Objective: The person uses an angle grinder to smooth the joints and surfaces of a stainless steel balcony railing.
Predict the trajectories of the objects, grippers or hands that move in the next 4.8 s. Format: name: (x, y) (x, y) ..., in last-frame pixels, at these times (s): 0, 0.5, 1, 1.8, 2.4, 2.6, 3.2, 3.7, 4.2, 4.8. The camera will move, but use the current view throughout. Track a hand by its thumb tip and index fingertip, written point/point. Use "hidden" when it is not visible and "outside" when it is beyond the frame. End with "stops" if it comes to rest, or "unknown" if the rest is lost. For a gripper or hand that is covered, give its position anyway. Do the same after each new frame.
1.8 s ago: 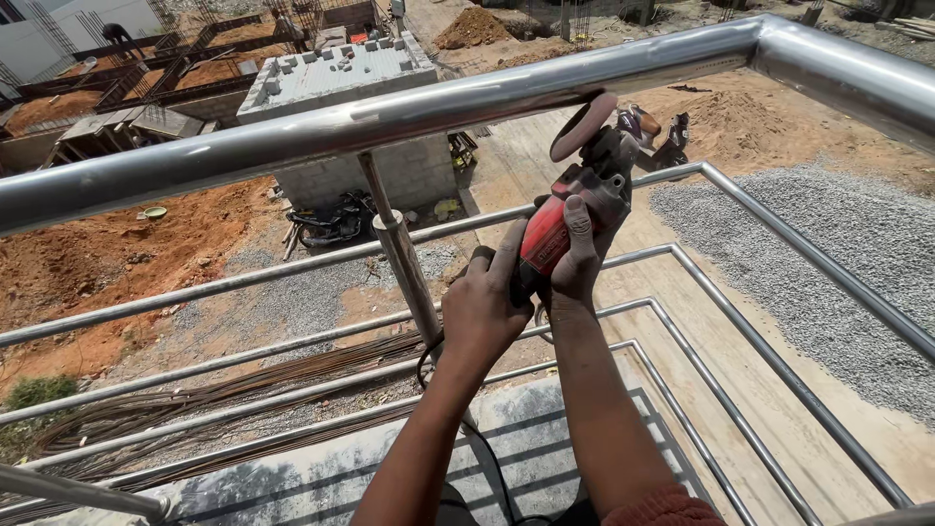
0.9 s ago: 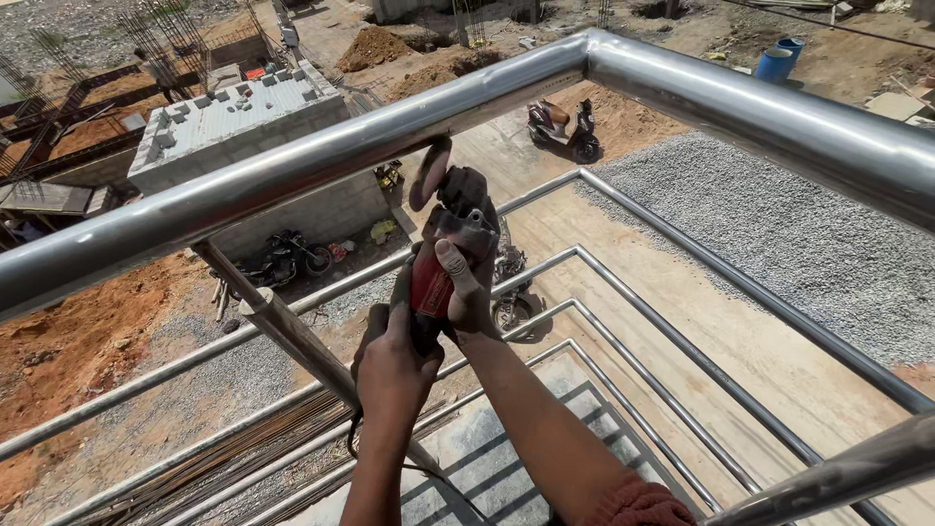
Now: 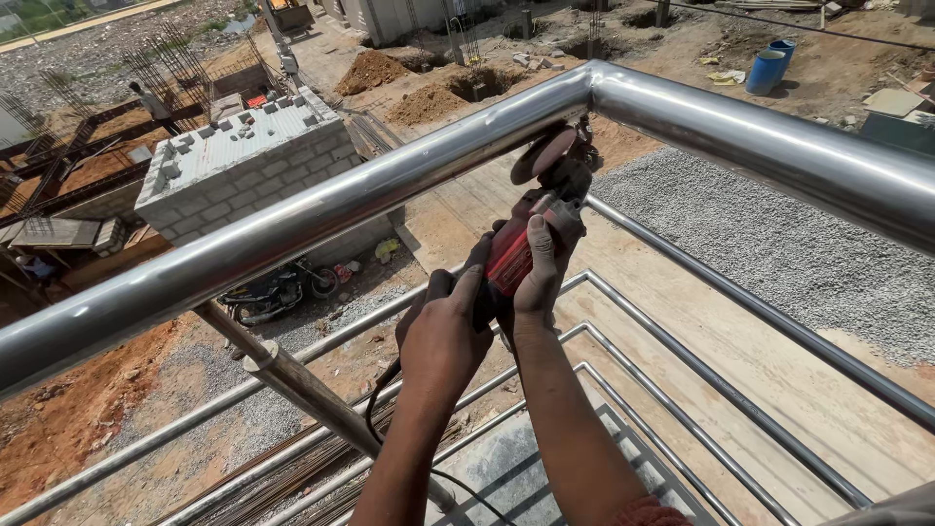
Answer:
red corded angle grinder: (530, 229) (504, 231) (303, 320) (526, 202) (530, 206) (525, 212) (535, 222) (528, 226) (561, 207) (584, 202)
left hand: (480, 330)/(479, 268) (494, 349)/(452, 259) (396, 390)/(313, 356) (523, 320)/(481, 228) (529, 312)/(496, 233) (525, 314)/(491, 234) (529, 327)/(495, 245) (505, 323)/(496, 246) (511, 282)/(533, 221) (532, 247)/(525, 229)
right hand: (533, 224)/(541, 209) (490, 224)/(556, 172) (295, 350)/(339, 242) (507, 196)/(592, 147) (510, 213)/(576, 193) (515, 205)/(572, 189) (525, 215)/(573, 203) (551, 210)/(531, 207) (600, 203)/(575, 184) (606, 193)/(579, 169)

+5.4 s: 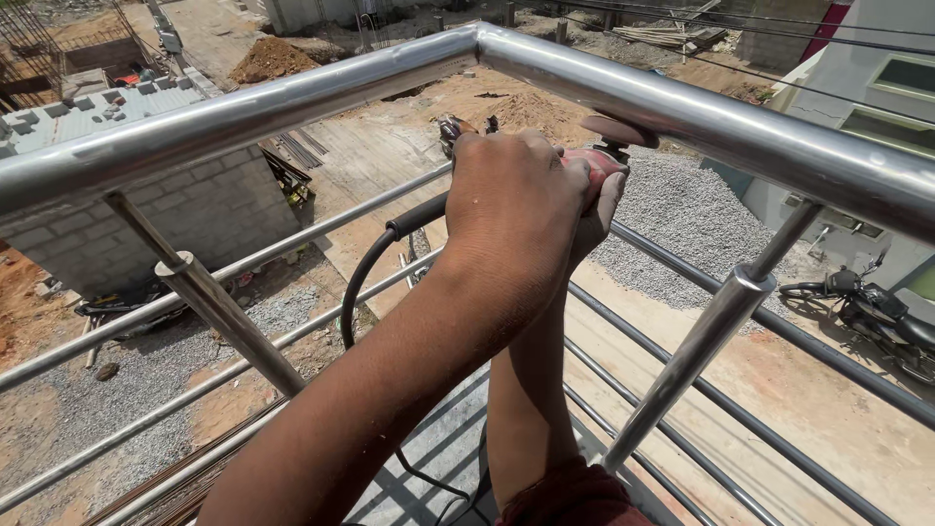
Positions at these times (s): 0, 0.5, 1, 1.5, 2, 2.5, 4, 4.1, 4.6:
red corded angle grinder: (589, 171) (647, 181) (462, 283) (432, 381) (265, 324) (209, 291) (167, 275) (206, 253) (251, 240)
left hand: (573, 209)/(546, 188) (600, 222)/(586, 184) (434, 382)/(429, 297) (448, 484)/(393, 412) (366, 397)/(270, 361) (356, 344)/(244, 316) (395, 282)/(346, 271) (409, 282)/(364, 267) (429, 289)/(390, 265)
right hand: (507, 166)/(484, 149) (506, 148)/(485, 137) (483, 258)/(457, 258) (429, 370)/(430, 355) (246, 363)/(278, 256) (186, 338)/(160, 208) (193, 314)/(73, 226) (256, 295)/(136, 197) (263, 284)/(189, 161)

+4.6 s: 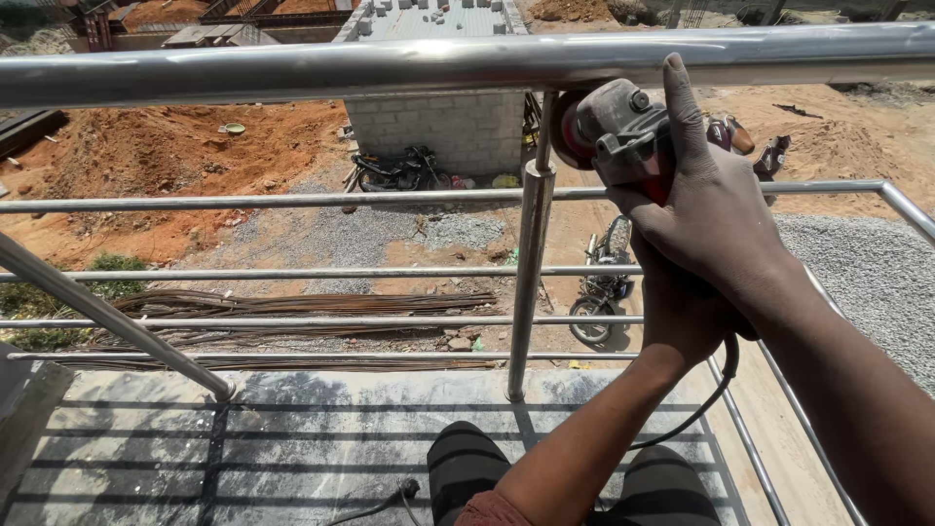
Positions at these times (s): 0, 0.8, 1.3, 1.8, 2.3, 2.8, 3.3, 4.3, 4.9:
red corded angle grinder: (633, 158) (524, 165) (668, 194) (619, 194) (584, 184) (626, 200) (852, 186) (458, 180) (445, 177)
left hand: (758, 288)/(721, 243) (625, 259)/(569, 216) (619, 290)/(599, 206) (609, 269)/(580, 204) (632, 266)/(587, 210) (645, 264)/(606, 209) (764, 269)/(771, 193) (449, 269)/(426, 208) (442, 242)/(410, 191)
right hand: (628, 201)/(684, 63) (519, 204)/(572, 97) (628, 205)/(743, 163) (600, 207)/(704, 164) (573, 212)/(668, 153) (602, 225)/(706, 179) (825, 188)/outside (424, 190)/(519, 149) (416, 199)/(501, 167)

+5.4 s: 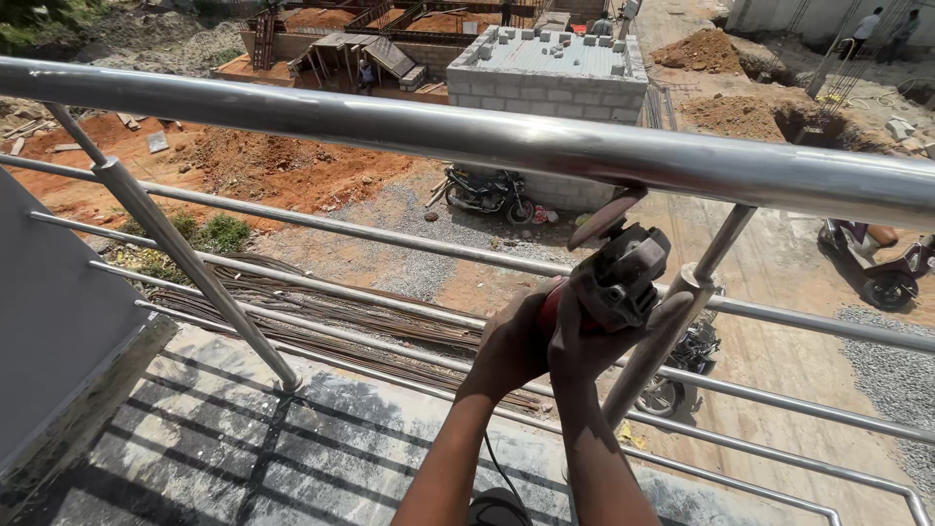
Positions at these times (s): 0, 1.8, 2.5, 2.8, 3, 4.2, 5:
red corded angle grinder: (603, 285) outside outside (806, 470) (809, 414) (853, 412) (883, 433)
left hand: (562, 336)/(553, 287) outside outside outside outside/(765, 499) outside/(782, 476) outside/(836, 490)

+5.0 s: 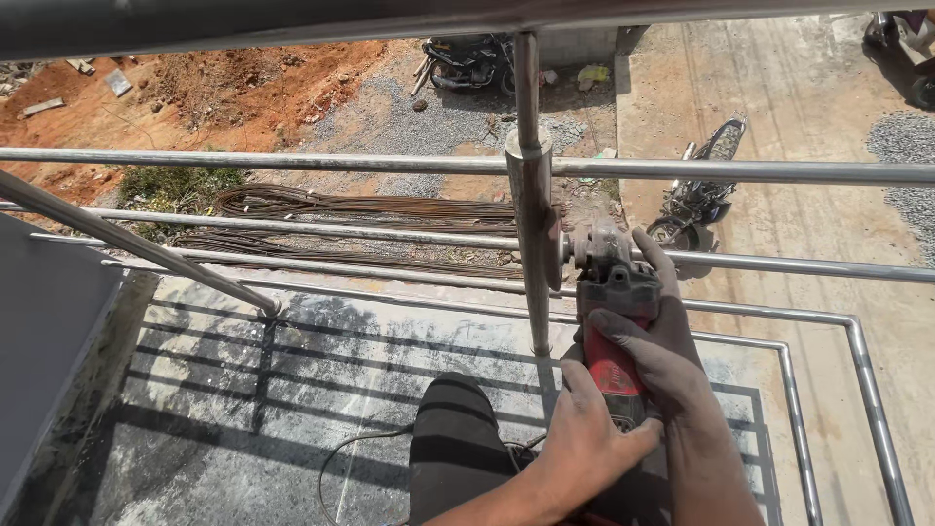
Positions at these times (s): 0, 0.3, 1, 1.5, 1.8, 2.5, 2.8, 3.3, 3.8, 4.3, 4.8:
red corded angle grinder: (614, 311) (622, 258) (607, 319) (589, 350) (575, 353) (581, 347) (595, 360) (614, 354) (564, 356) (531, 381) (540, 368)
left hand: (651, 415)/(583, 366) (675, 381)/(607, 337) (643, 420)/(608, 424) (619, 448)/(587, 445) (593, 428)/(555, 383) (588, 418)/(558, 366) (611, 422)/(590, 371) (656, 430)/(604, 392) (597, 437)/(539, 392) (536, 458)/(503, 405) (562, 432)/(527, 393)
right hand: (587, 313)/(636, 223) (605, 266)/(643, 175) (595, 313)/(656, 253) (571, 356)/(623, 311) (559, 343)/(616, 311) (563, 353)/(617, 322) (582, 357)/(620, 324) (596, 345)/(614, 313) (551, 347)/(582, 333) (523, 373)/(549, 357) (520, 350)/(533, 337)

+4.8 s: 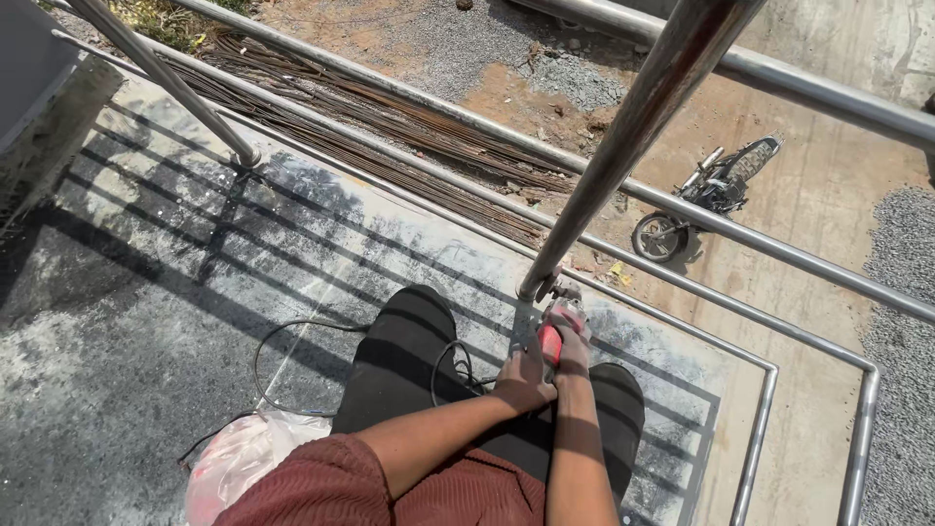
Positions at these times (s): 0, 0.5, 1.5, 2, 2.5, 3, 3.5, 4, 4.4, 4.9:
red corded angle grinder: (558, 321) (553, 311) (593, 377) (502, 410) (538, 317) (539, 303) (587, 324) (643, 280) (660, 276) (556, 328)
left hand: (554, 385)/(532, 340) (549, 364)/(528, 329) (551, 461)/(545, 366) (470, 520)/(470, 454) (500, 430)/(534, 380) (589, 362)/(596, 339) (628, 375)/(616, 327) (673, 340)/(622, 277) (685, 346)/(654, 280) (592, 365)/(589, 346)
right hand: (553, 299)/(565, 290) (552, 284)/(553, 279) (574, 368)/(637, 366) (457, 441)/(515, 433) (515, 375)/(560, 343) (549, 350)/(573, 313) (592, 349)/(608, 330) (629, 314)/(639, 294) (637, 326)/(643, 306) (562, 354)/(586, 325)

